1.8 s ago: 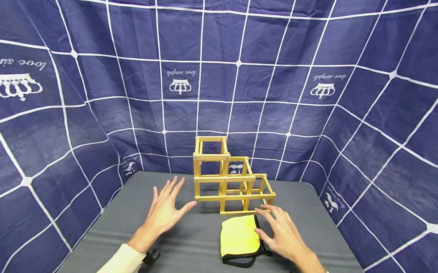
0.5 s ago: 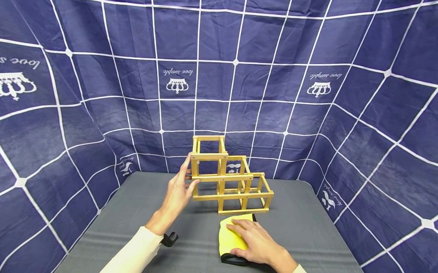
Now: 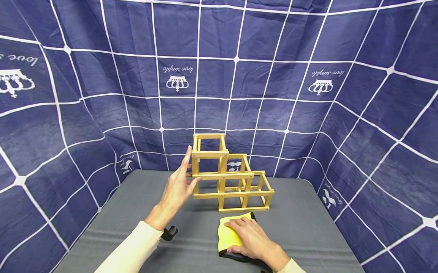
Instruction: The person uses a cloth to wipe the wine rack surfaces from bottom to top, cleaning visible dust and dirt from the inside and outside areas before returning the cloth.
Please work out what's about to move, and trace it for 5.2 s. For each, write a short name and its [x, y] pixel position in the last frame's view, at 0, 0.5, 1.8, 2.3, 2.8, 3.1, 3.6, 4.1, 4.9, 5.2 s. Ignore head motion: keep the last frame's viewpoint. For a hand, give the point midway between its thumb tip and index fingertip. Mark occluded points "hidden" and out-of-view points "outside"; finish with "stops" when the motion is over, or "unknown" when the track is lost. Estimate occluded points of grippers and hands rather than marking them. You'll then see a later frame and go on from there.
yellow cloth with black trim: [235, 235] [229, 224] [227, 220] [262, 217] [268, 215] [250, 215] [219, 216] [225, 211] [223, 207] [221, 206]
left hand: [192, 165] [194, 166] [196, 164] [196, 164] [193, 163] [193, 163] [194, 164] [208, 155] stops
right hand: [223, 241] [226, 227] [228, 223] [264, 222] [270, 220] [251, 219] [219, 220] [225, 216] [222, 212] [220, 212]

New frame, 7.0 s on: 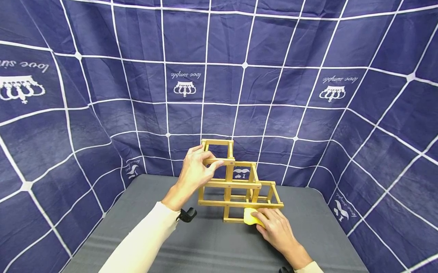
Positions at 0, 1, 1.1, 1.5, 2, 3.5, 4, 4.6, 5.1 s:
yellow cloth with black trim: [253, 218] [257, 217] [262, 219] [280, 217] [278, 219] [258, 217] [230, 219] [203, 219] [218, 217]
right hand: [254, 224] [259, 223] [264, 226] [282, 224] [280, 224] [261, 208] [230, 210] [202, 211] [216, 210]

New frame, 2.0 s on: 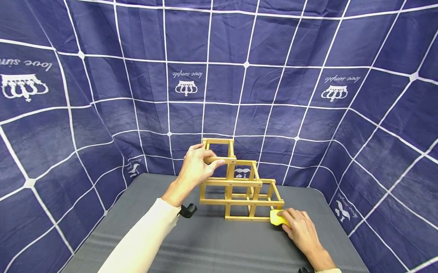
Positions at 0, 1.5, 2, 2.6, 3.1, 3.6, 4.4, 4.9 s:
yellow cloth with black trim: [279, 219] [258, 216] [230, 218] [204, 218] [219, 216] [239, 216] [289, 215] [279, 211]
right hand: [281, 224] [261, 208] [231, 209] [202, 209] [217, 209] [238, 210] [292, 209] [280, 201]

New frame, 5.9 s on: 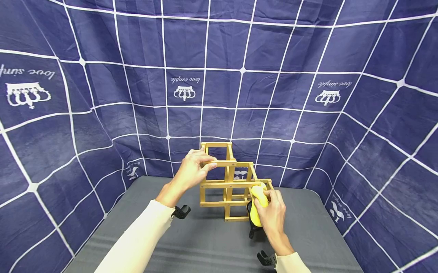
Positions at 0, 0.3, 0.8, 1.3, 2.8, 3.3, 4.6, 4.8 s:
yellow cloth with black trim: [257, 207] [257, 208] [238, 210] [234, 213] [207, 207] [207, 209] [225, 198] [239, 198]
right hand: [260, 199] [259, 200] [236, 205] [230, 206] [202, 203] [201, 203] [223, 193] [239, 192]

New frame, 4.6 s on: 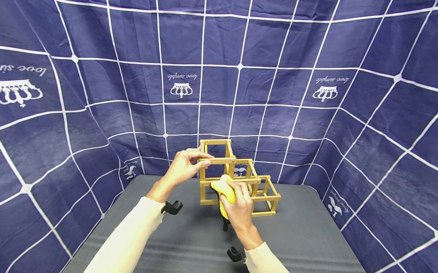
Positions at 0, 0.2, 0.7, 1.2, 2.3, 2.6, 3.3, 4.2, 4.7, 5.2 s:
yellow cloth with black trim: [224, 196] [239, 196] [263, 194] [210, 196] [234, 185] [232, 189] [232, 187] [204, 186] [203, 188] [210, 187]
right hand: [222, 190] [238, 189] [264, 188] [206, 192] [236, 172] [233, 178] [233, 173] [204, 175] [202, 179] [211, 177]

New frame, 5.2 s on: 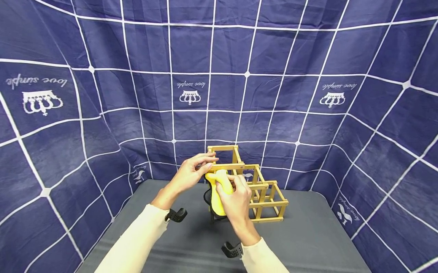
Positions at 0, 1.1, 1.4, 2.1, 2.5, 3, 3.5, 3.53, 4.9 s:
yellow cloth with black trim: [218, 192] [214, 168] [217, 168] [256, 172] [275, 182] [296, 201] [300, 210] [300, 210] [286, 219]
wooden stepped wine rack: [240, 187] [240, 187] [240, 186] [241, 187] [242, 187] [241, 186] [239, 186] [239, 186] [229, 189]
left hand: [212, 164] [203, 167] [205, 166] [207, 165] [209, 168] [257, 192] [251, 190] [250, 190] [227, 193]
right hand: [219, 182] [211, 173] [216, 171] [259, 170] [279, 179] [300, 197] [306, 206] [307, 206] [290, 214]

